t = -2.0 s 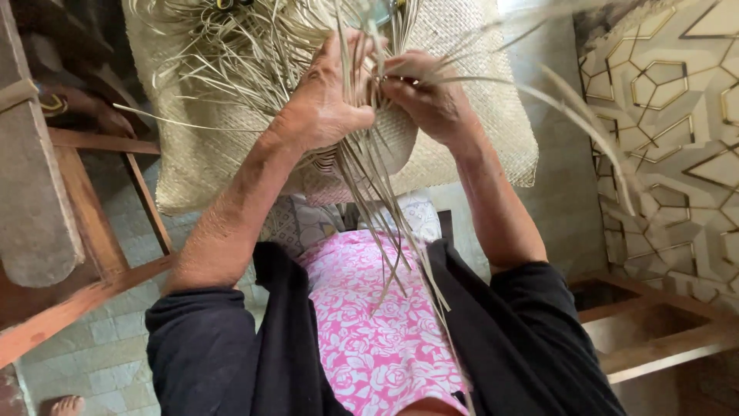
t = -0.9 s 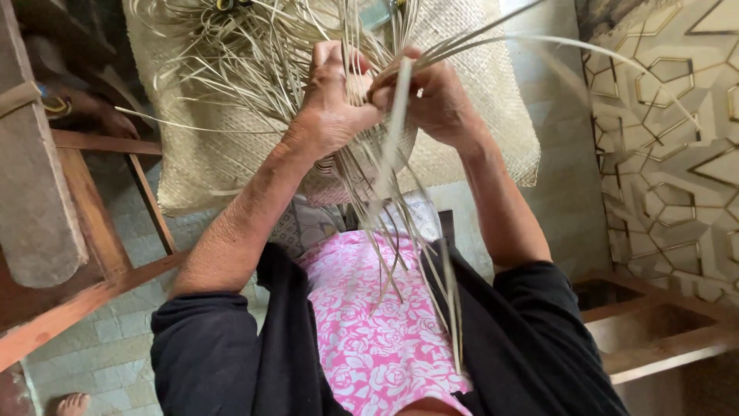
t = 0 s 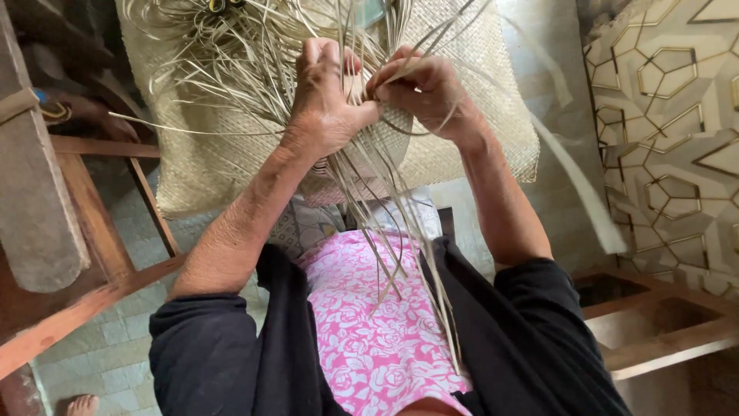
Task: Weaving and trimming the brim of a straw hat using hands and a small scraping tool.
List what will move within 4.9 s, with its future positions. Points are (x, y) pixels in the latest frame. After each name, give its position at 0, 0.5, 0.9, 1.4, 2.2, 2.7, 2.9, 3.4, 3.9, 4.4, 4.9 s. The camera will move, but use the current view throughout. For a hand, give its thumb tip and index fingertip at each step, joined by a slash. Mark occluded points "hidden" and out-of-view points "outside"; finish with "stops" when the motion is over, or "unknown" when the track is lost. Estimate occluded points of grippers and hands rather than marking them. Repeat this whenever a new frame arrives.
left hand: (372, 106)/(348, 71) (378, 100)/(352, 64) (388, 107)/(320, 41) (379, 107)/(373, 74) (385, 107)/(341, 50) (382, 103)/(345, 55) (370, 101)/(359, 69) (376, 99)/(372, 46) (386, 93)/(374, 63) (377, 96)/(370, 66) (382, 93)/(367, 61)
right hand: (376, 89)/(370, 92) (388, 116)/(391, 113) (389, 109)/(394, 80) (387, 116)/(392, 88) (386, 70)/(377, 77) (387, 101)/(383, 98) (377, 114)/(388, 102) (386, 87)/(388, 88) (397, 111)/(396, 107) (397, 109)/(389, 89) (376, 84)/(378, 82)

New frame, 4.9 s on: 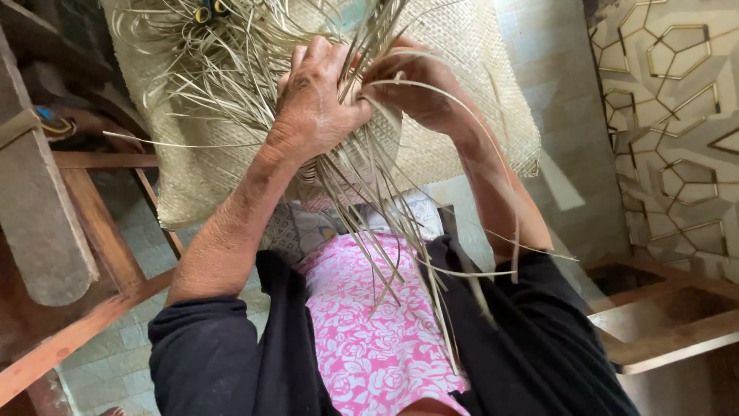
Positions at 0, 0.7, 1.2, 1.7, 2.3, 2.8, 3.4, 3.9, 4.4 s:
partly woven straw hat: (353, 129) (354, 130) (354, 127) (354, 123) (358, 115) (352, 117) (356, 118) (357, 126) (348, 127)
left hand: (369, 98)/(352, 66) (385, 106)/(363, 69) (352, 58)/(353, 64) unknown
right hand: (362, 90)/(364, 88) (372, 91)/(374, 94) (415, 120)/(377, 94) (401, 185)/(393, 203) (402, 115)/(385, 98) (392, 113)/(391, 111) (420, 91)/(418, 56) (378, 134)/(402, 97) (374, 142)/(373, 100)

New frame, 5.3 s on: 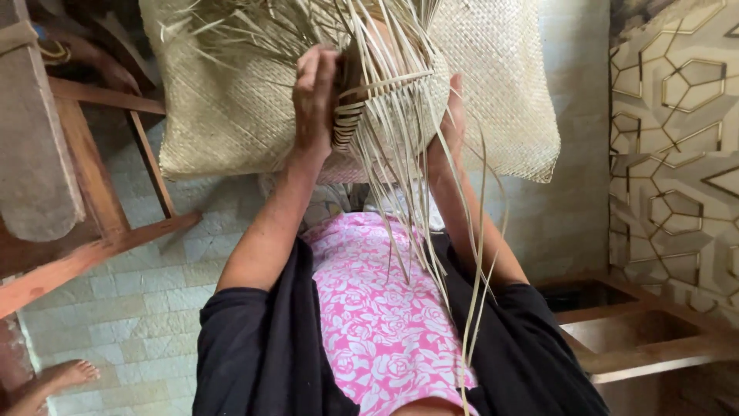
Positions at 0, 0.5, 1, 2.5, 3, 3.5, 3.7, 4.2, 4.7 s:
partly woven straw hat: (390, 92) (391, 98) (394, 98) (385, 105) (373, 112) (366, 110) (382, 100) stops
left hand: (319, 66)/(333, 49) (332, 62)/(344, 58) (362, 100)/(339, 105) (352, 109)/(339, 104) (349, 108)/(340, 112) (315, 129)/(337, 104) (338, 131)/(335, 118) (360, 104)/(328, 123) (355, 104)/(331, 121)
right hand: (457, 77)/(411, 67) (458, 80)/(416, 65) (417, 129)/(472, 49) (386, 160)/(458, 74) (386, 125)/(386, 98) (330, 86)/(330, 79) (365, 24)/(372, 28) (429, 95)/(437, 59) (406, 97)/(424, 36)

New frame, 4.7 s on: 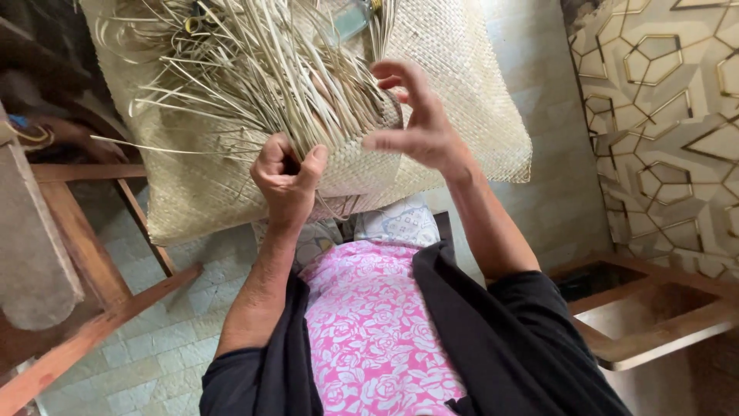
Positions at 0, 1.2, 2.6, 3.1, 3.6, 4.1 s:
small glass bottle with yellow cap: (350, 21) (350, 21) (437, 50) (432, 114) (407, 176) (395, 160)
left hand: (320, 149)/(300, 169) (321, 150)/(300, 171) (321, 150)/(299, 169) (323, 149)/(300, 172) (324, 147)/(305, 128) (276, 148)/(300, 124)
right hand: (364, 136)/(371, 76) (429, 6)/(429, 39) (441, 0)/(432, 8) (415, 94)/(429, 85) (394, 177)/(421, 152) (387, 153)/(409, 136)

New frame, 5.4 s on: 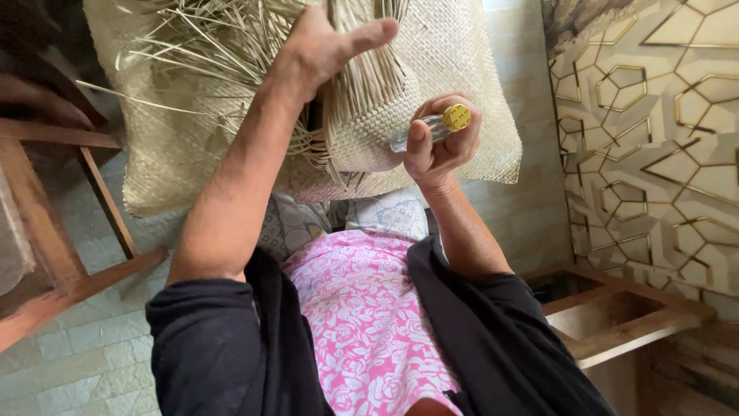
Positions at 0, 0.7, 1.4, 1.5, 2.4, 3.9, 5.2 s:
small glass bottle with yellow cap: (427, 131) (406, 151) (406, 113) (410, 129) (408, 121) (417, 140) (430, 112)
left hand: (392, 32)/(364, 37) (343, 41)/(346, 55) (346, 30)/(357, 49) (345, 34)/(341, 51) (360, 34)/(347, 46) (355, 46)/(356, 67) (349, 46)/(353, 50)
right hand: (420, 121)/(433, 116) (406, 154)/(412, 140) (413, 98)/(408, 106) (423, 124)/(411, 125) (415, 110)/(403, 109) (427, 140)/(417, 124) (450, 92)/(426, 103)

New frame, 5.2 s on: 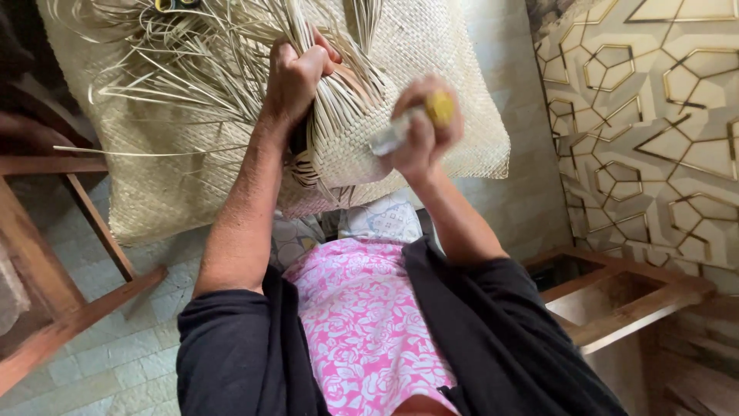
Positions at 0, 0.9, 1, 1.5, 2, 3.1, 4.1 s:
small glass bottle with yellow cap: (405, 127) (395, 94) (408, 117) (416, 116) (416, 107) (427, 130) (424, 100)
right hand: (423, 107)/(400, 118) (405, 62)/(388, 68) (426, 96)/(413, 109) (433, 90)/(415, 107) (436, 81)/(412, 83) (446, 110)/(424, 115) (441, 71)/(425, 80)

